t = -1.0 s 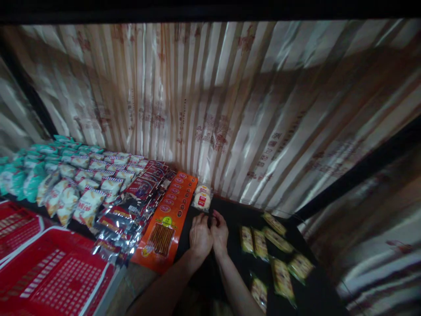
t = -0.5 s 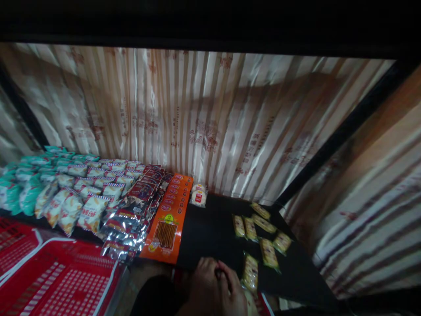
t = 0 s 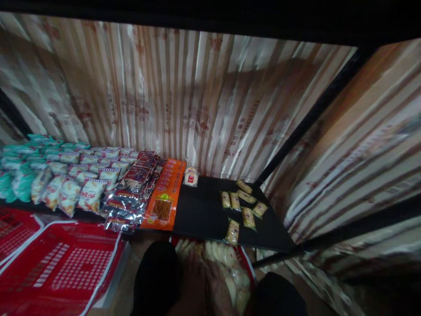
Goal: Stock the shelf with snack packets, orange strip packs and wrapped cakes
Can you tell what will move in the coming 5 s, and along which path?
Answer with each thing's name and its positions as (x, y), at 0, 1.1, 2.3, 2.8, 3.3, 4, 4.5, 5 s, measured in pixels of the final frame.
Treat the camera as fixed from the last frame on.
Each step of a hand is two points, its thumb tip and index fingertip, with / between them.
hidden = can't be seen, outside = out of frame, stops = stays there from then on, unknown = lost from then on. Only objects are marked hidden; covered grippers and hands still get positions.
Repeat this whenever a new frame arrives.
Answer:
round white wrapped cake with red label: hidden (204, 264) (197, 233) (197, 214) (195, 188) (192, 179) (191, 178) (190, 183)
left hand: (200, 277)/(204, 264) (195, 244)/(197, 247) (195, 228)/(188, 218) (194, 209)/(192, 201) (193, 199)/(193, 190) (190, 192)/(191, 184) (190, 193)/(191, 183) (204, 227)/(210, 228)
right hand: (210, 283)/(201, 267) (212, 269)/(209, 260) (205, 256)/(201, 241) (201, 214)/(201, 213) (199, 190)/(199, 191) (196, 182)/(197, 183) (195, 182)/(198, 181) (211, 225)/(206, 220)

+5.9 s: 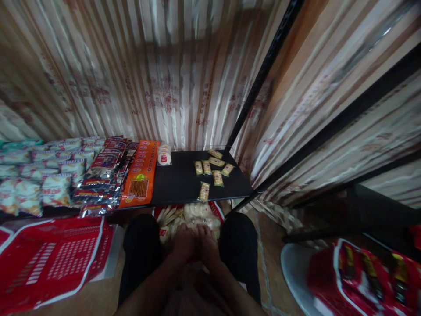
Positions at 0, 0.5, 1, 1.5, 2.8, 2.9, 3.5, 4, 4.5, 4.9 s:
round white wrapped cake with red label: hidden hidden (194, 235) hidden (184, 205) (183, 209) (179, 189) (170, 169) (165, 159) (165, 158)
left hand: (190, 235)/(194, 237) (196, 235)/(198, 223) (188, 236)/(193, 228) (200, 240)/(200, 232) (181, 210)/(178, 201) (179, 211)/(180, 199) (173, 185)/(173, 179) (166, 173)/(163, 165) (166, 173)/(167, 164) (166, 173)/(166, 164)
right hand: (199, 238)/(196, 227) (205, 236)/(200, 228) (204, 229)/(199, 225) (200, 234)/(201, 225) (193, 205)/(196, 197) (191, 203)/(197, 192) (182, 186)/(180, 185) (174, 171)/(173, 171) (172, 162)/(171, 161) (171, 162)/(171, 160)

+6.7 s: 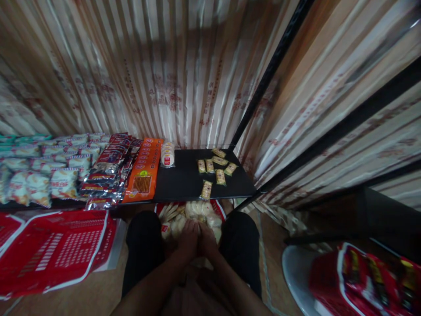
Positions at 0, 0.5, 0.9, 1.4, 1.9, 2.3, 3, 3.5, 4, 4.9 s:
round white wrapped cake with red label: hidden hidden hidden hidden (195, 216) (182, 199) (172, 176) (169, 166) stops
left hand: (194, 234)/(198, 225) (193, 232)/(195, 224) (194, 234)/(198, 225) (203, 240)/(204, 226) (191, 215)/(194, 213) (180, 199)/(181, 198) (172, 188)/(169, 179) (168, 180)/(168, 169) (168, 177)/(170, 167) (209, 234)/(211, 226)
right hand: (199, 234)/(195, 224) (200, 235)/(196, 229) (203, 233)/(200, 234) (204, 235)/(201, 232) (202, 209)/(202, 209) (187, 199)/(188, 199) (177, 174)/(175, 175) (174, 165)/(174, 163) (174, 164)/(176, 160) (211, 224)/(211, 218)

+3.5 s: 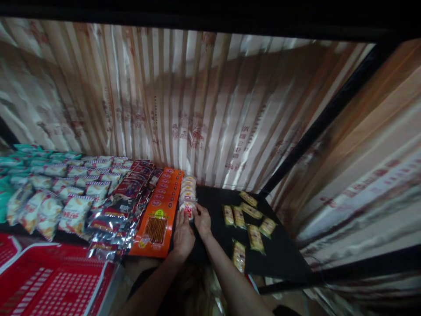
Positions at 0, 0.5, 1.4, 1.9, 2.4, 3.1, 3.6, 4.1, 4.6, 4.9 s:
round white wrapped cake with red label: hidden hidden hidden hidden outside (221, 290) (193, 234) (187, 214) stops
left hand: (186, 229)/(186, 213) (186, 224)/(188, 210) outside outside outside (208, 314)/(217, 313) (187, 255)/(190, 238) (186, 235)/(186, 221) (186, 233)/(188, 220) (190, 243)/(193, 233)
right hand: (194, 208)/(193, 204) (194, 207)/(196, 200) outside/(242, 311) unknown

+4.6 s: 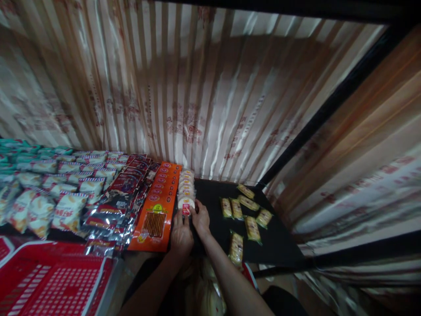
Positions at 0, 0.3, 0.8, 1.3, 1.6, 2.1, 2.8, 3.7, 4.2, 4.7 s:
round white wrapped cake with red label: hidden hidden hidden hidden hidden (214, 280) (195, 251) (186, 217) (187, 217) (187, 213)
left hand: (186, 227)/(187, 214) (190, 237)/(193, 226) outside (209, 315)/(213, 304) (221, 309)/(224, 303) (206, 281)/(207, 265) (192, 258)/(180, 247) (184, 240)/(186, 223) (187, 239)/(190, 221) (189, 228)/(191, 212)
right hand: (192, 207)/(195, 200) (199, 223)/(199, 213) outside/(216, 292) (217, 313)/(215, 301) (223, 305)/(218, 295) (227, 292)/(216, 274) (205, 264)/(205, 255) (195, 217)/(194, 213) (197, 213)/(198, 208) (206, 199)/(202, 194)

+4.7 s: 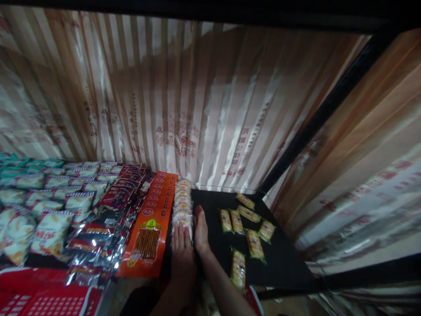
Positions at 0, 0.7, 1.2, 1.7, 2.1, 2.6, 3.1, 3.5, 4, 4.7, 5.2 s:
round white wrapped cake with red label: hidden hidden hidden hidden hidden hidden outside outside (209, 310) (185, 255) (179, 244)
left hand: (184, 246)/(186, 228) (179, 246)/(183, 228) (181, 248)/(184, 229) (190, 272)/(195, 256) outside outside outside outside/(194, 294) outside/(201, 294) (180, 279)/(174, 252) (181, 277)/(179, 250)
right hand: (203, 212)/(199, 206) (195, 208)/(190, 202) (195, 197)/(193, 194) (214, 260)/(207, 245) outside outside outside outside (227, 315)/(216, 302) (193, 254)/(188, 252) (188, 240)/(186, 236)

